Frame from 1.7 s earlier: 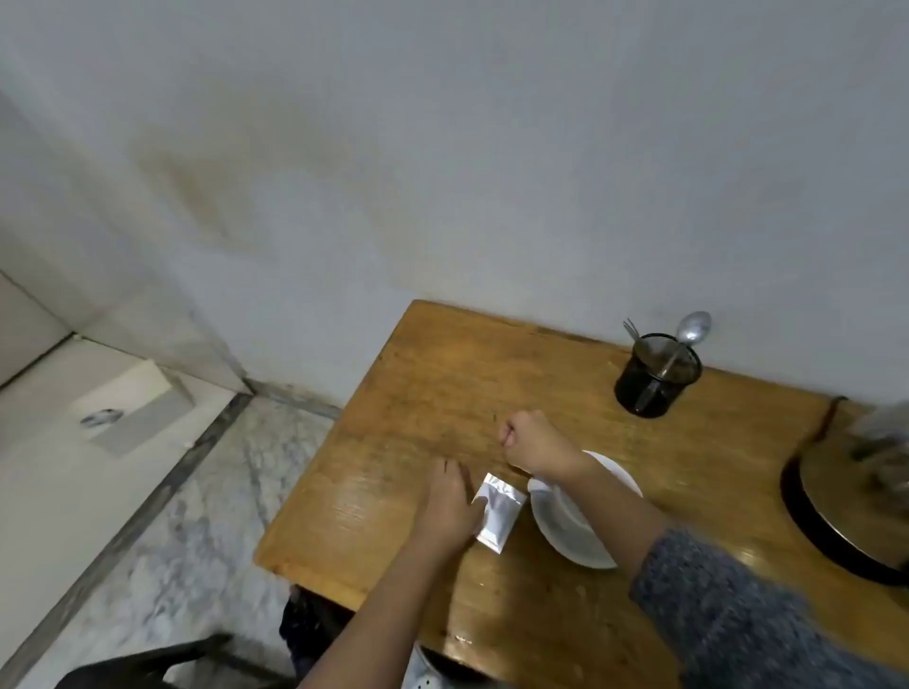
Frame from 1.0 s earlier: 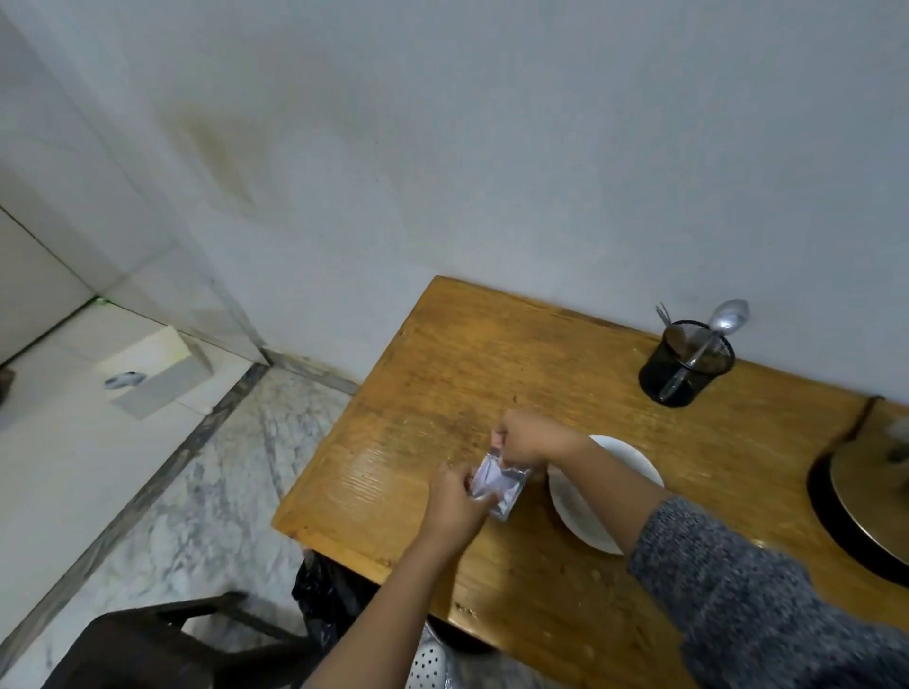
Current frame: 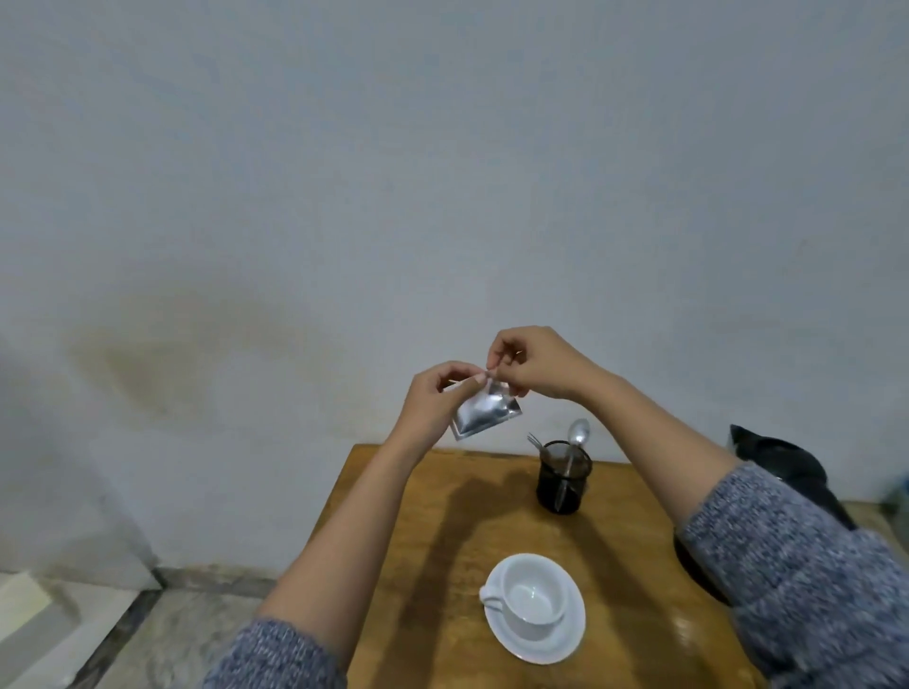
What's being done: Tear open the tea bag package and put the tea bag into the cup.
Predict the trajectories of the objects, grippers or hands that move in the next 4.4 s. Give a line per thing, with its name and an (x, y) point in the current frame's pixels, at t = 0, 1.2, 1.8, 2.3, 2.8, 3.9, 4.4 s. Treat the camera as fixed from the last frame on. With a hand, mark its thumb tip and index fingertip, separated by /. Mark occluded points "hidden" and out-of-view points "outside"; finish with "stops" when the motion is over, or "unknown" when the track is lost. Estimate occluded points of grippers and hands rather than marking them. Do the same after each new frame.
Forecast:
silver foil tea sachet: (484, 406) (484, 405) (475, 414) (469, 409) (468, 414) (468, 411) (461, 415)
left hand: (484, 377)/(488, 378) (486, 376)/(492, 386) (472, 386)/(480, 392) (469, 380)/(474, 387) (469, 379)/(474, 386) (472, 386)/(479, 393) (462, 389)/(471, 398)
right hand: (502, 370)/(491, 371) (494, 378)/(488, 383) (488, 390)/(477, 391) (486, 381)/(481, 382) (483, 383)/(474, 386) (482, 371)/(475, 375) (477, 392)/(470, 399)

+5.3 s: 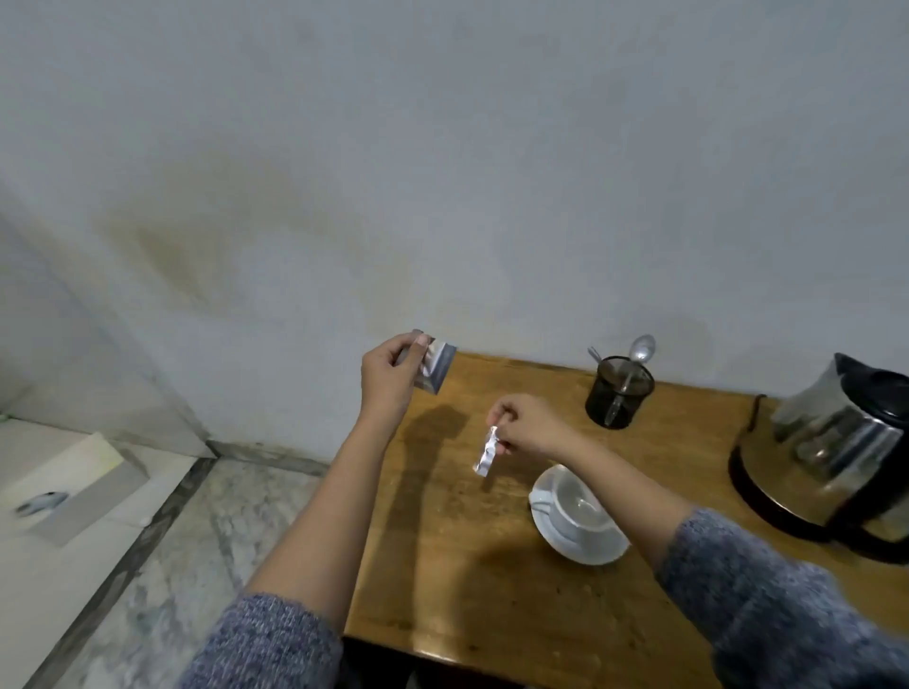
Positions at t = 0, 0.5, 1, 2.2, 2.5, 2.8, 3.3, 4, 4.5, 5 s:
silver foil tea sachet: (432, 364) (391, 433) (482, 393) (601, 479) (592, 481) (591, 477) (592, 479) (589, 472) (534, 458) (451, 508)
narrow silver foil strip: (487, 452) (451, 527) stops
left hand: (422, 339)/(427, 337) (382, 411)/(386, 411) (475, 371)/(476, 369) (579, 467)/(590, 475) (561, 472)/(574, 483) (559, 469)/(568, 475) (565, 470)/(574, 478) (558, 466)/(568, 474) (510, 466)/(516, 467) (427, 520)/(432, 520)
right hand: (511, 431)/(493, 429) (464, 514)/(453, 509) (470, 419)/(476, 407) (615, 474)/(607, 470) (600, 474)/(598, 472) (606, 477)/(620, 493) (607, 487)/(626, 494) (608, 479)/(621, 487) (544, 464)/(544, 455) (473, 509)/(471, 508)

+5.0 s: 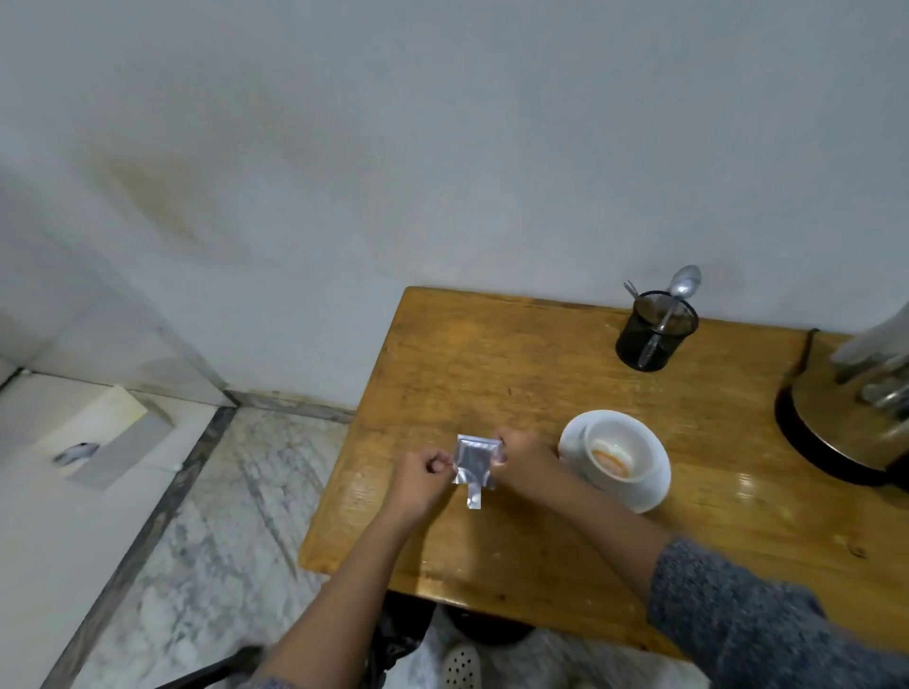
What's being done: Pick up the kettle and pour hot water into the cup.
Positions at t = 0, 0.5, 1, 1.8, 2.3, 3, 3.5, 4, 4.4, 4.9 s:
silver foil tea sachet: (476, 460) (475, 488) stops
steel electric kettle with black handle: (856, 405) (856, 405) (856, 405) (862, 384) (888, 321) (707, 440) (713, 427) (710, 423) (716, 420) (731, 415)
left hand: (450, 471)/(456, 473) (454, 499)/(462, 487) (486, 450)/(483, 441) (575, 440)/(585, 440) (577, 439)/(590, 446) (575, 439)/(584, 441) (575, 437)/(587, 444) (576, 435)/(587, 436) stops
right hand: (498, 460)/(497, 459) (487, 495)/(489, 462) (623, 372)/(619, 350) outside outside (783, 310)/(804, 347) (735, 317)/(747, 332) (726, 324)/(728, 310) (726, 320)/(734, 316) (736, 313)/(750, 310)

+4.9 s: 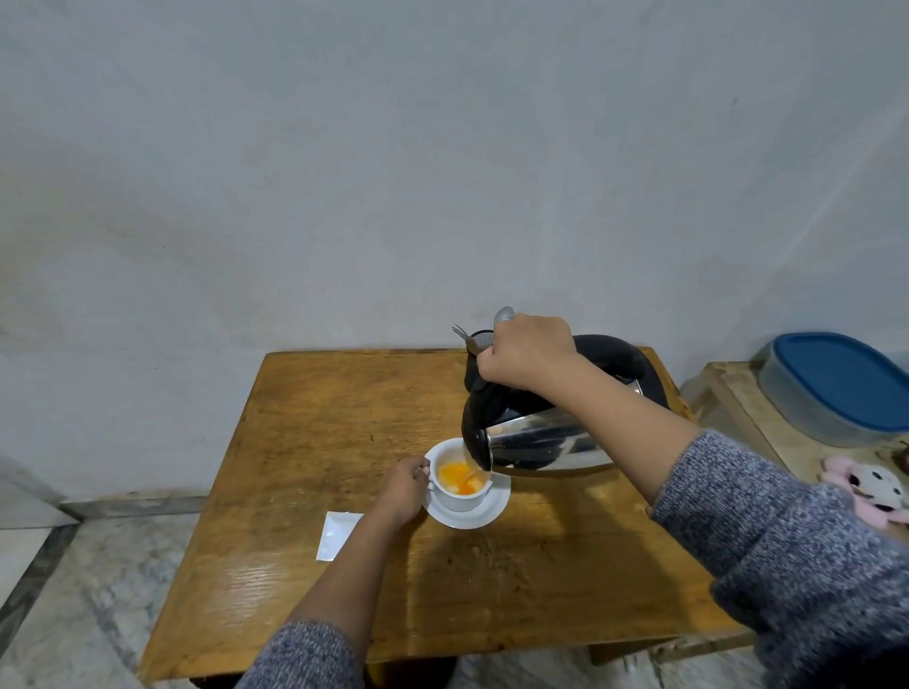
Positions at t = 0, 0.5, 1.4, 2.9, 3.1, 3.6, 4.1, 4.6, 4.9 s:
steel electric kettle with black handle: (552, 423) (553, 421) (553, 421) (548, 412) (548, 411) (546, 410) (545, 413) (596, 442) (647, 397)
right hand: (496, 342)/(506, 339) (491, 339)/(504, 335) (496, 338)/(508, 337) (473, 341)/(486, 349) (471, 343)/(486, 350) (467, 344)/(482, 348) (470, 343)/(486, 346) (660, 342)/(655, 375) (782, 374)/(755, 379)

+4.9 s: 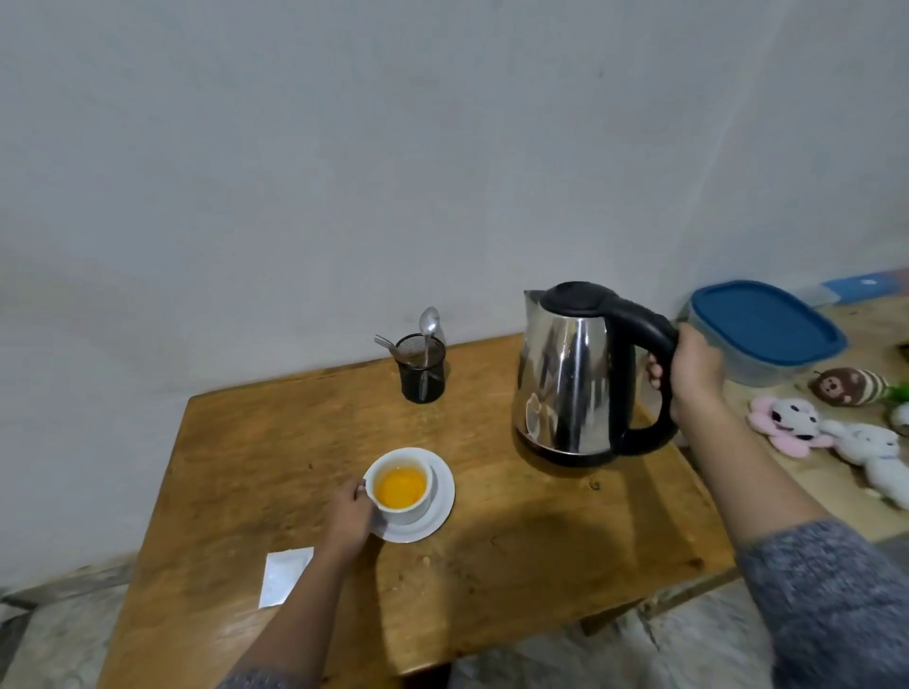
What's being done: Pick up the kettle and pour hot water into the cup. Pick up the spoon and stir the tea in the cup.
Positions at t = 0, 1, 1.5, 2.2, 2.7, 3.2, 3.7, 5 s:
steel electric kettle with black handle: (577, 374) (585, 356) (577, 357) (590, 358) stops
metal spoon: (426, 348) (426, 348) (426, 348) (426, 348) (419, 341) (415, 336) (391, 273) (391, 450)
right hand: (675, 335)/(652, 344) (675, 356)/(657, 360) (651, 347)/(628, 363) (451, 339)/(443, 333) (417, 355)/(417, 352) (419, 358)/(420, 351) (396, 284)/(391, 283) (389, 439)/(385, 444)

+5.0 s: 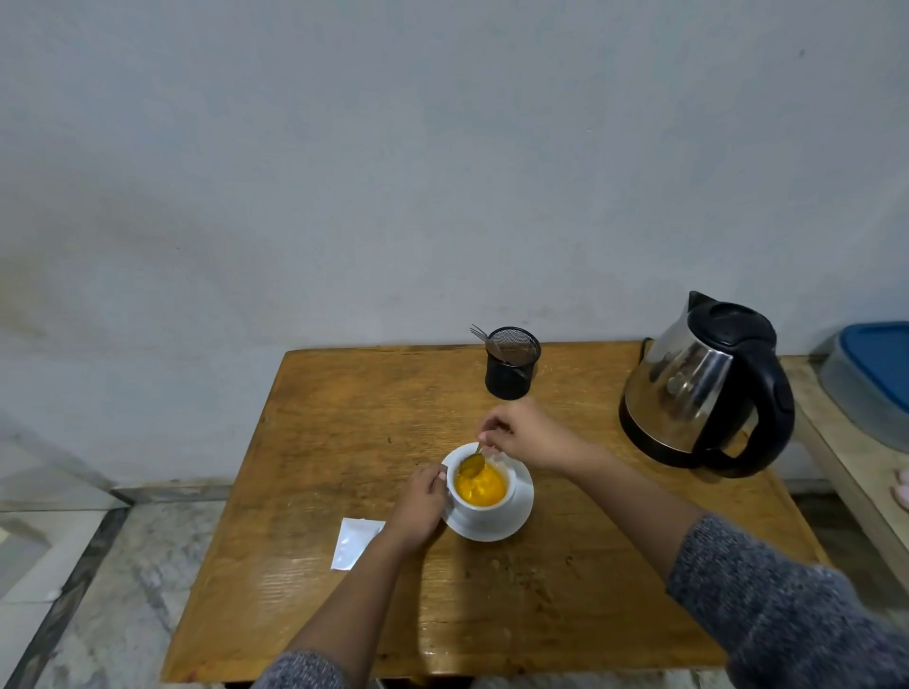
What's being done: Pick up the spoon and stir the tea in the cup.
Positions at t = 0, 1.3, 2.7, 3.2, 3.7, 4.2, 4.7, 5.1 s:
metal spoon: (481, 446) (481, 454) (489, 471) (485, 455) (466, 468) (479, 474) (504, 449) (532, 429)
right hand: (481, 434)/(475, 438) (477, 441)/(469, 445) (491, 455)/(484, 457) (482, 441)/(478, 444) (465, 454)/(464, 467) (479, 458)/(472, 462) (511, 440)/(501, 441) (571, 413)/(564, 410)

